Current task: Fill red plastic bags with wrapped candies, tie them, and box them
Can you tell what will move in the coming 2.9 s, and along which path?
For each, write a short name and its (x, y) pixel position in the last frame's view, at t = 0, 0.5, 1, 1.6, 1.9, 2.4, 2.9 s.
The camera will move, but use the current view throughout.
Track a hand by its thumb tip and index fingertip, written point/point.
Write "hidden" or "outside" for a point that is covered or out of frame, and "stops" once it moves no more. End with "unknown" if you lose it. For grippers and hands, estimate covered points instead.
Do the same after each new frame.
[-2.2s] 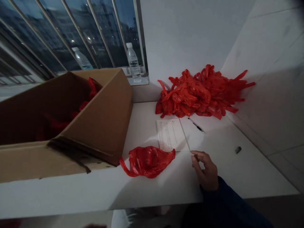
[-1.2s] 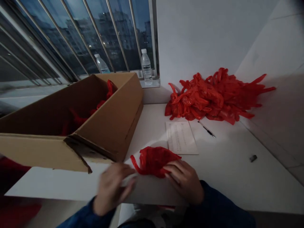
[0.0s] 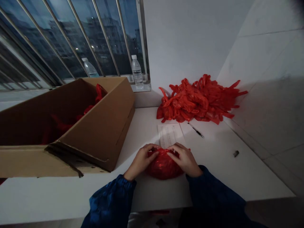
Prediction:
red plastic bag: (164, 163) (164, 161) (164, 163) (163, 168) (164, 165) (165, 168) (167, 171)
left hand: (159, 152)/(161, 150) (160, 156)/(159, 157) (152, 154)/(154, 149) (161, 159)/(161, 160) (151, 153)/(153, 153) (160, 160)/(161, 160) (161, 177)/(162, 159)
right hand: (169, 153)/(167, 152) (167, 156)/(167, 157) (180, 162)/(180, 163) (171, 161)/(168, 160) (180, 156)/(178, 158) (175, 163)/(175, 161) (168, 177)/(164, 160)

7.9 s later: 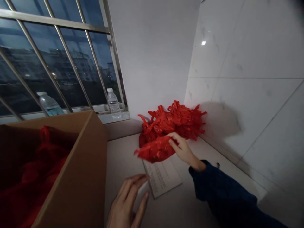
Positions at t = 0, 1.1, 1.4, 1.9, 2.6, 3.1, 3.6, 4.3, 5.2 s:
red plastic bag: (157, 149) (155, 188) (153, 182) (152, 186) (154, 190) (157, 191) (159, 176) (155, 175) (155, 186)
right hand: (170, 140)/(166, 139) (158, 178)/(156, 175) (158, 178)/(155, 177) (176, 184)/(172, 182) (163, 178)/(162, 179) (160, 179)/(159, 176) (165, 168)/(167, 163) (179, 152)/(183, 149) (191, 192)/(183, 163)

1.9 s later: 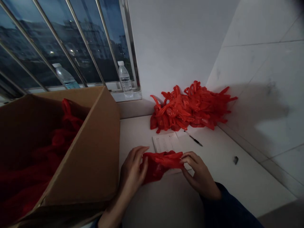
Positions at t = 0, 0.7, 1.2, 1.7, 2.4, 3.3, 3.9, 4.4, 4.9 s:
red plastic bag: (161, 165) (163, 170) (166, 172) (170, 159) (166, 158) (166, 169) (169, 170) (168, 170) (170, 162)
left hand: (147, 159)/(151, 151) (153, 162)/(155, 165) (160, 163)/(165, 158) (160, 159)/(160, 147) (135, 146)/(134, 143) (110, 183)/(121, 176) (130, 183)/(117, 158) (133, 182)/(117, 157) (127, 154)/(130, 149)
right hand: (185, 167)/(181, 165) (173, 160)/(172, 161) (170, 161)/(169, 158) (178, 152)/(180, 148) (195, 138)/(200, 136) (203, 180)/(201, 151) (206, 175)/(202, 157) (221, 167)/(236, 149) (230, 155)/(227, 155)

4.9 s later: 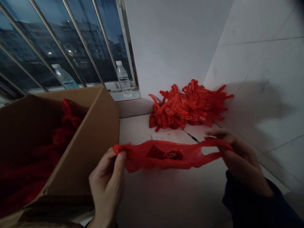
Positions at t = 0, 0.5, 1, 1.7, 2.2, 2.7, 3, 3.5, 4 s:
red plastic bag: (165, 156) (157, 144) (160, 156) (158, 155) (158, 157) (157, 158) (156, 163) stops
left hand: (124, 149)/(127, 145) (119, 114)/(123, 116) (161, 128)/(155, 116) (160, 134)/(163, 126) (160, 140)/(164, 136) (146, 132)/(146, 129) (138, 141)/(133, 135) (156, 158)/(154, 145) (157, 160)/(155, 147)
right hand: (221, 149)/(219, 149) (185, 112)/(184, 110) (151, 146)/(150, 129) (161, 136)/(159, 142) (162, 141)/(162, 142) (177, 163)/(177, 165) (189, 173)/(187, 164) (157, 174)/(155, 146) (156, 175)/(155, 149)

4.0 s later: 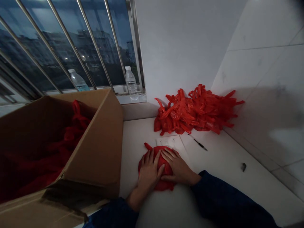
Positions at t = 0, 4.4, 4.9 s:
right hand: (161, 181)/(161, 153) (182, 111)/(182, 108) (195, 108)/(194, 106)

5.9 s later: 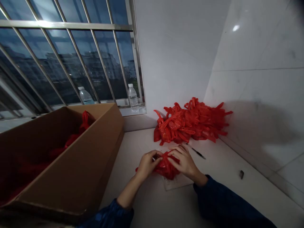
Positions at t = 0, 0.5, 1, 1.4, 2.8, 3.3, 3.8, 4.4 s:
red plastic bag: (164, 165) (163, 155) (166, 160) (165, 157) (167, 165) (167, 165) (165, 166) (164, 166)
left hand: (162, 157)/(164, 155) (145, 147)/(147, 144) (160, 156)/(162, 155) (147, 149)/(145, 136) (158, 177)/(153, 162) (161, 172)/(163, 163) (157, 177)/(159, 163) (160, 155)/(158, 162)
right hand: (170, 158)/(169, 156) (184, 149)/(185, 151) (173, 158)/(173, 154) (186, 146)/(187, 138) (178, 174)/(171, 151) (172, 161)/(167, 159) (169, 158)/(165, 157) (171, 154)/(165, 154)

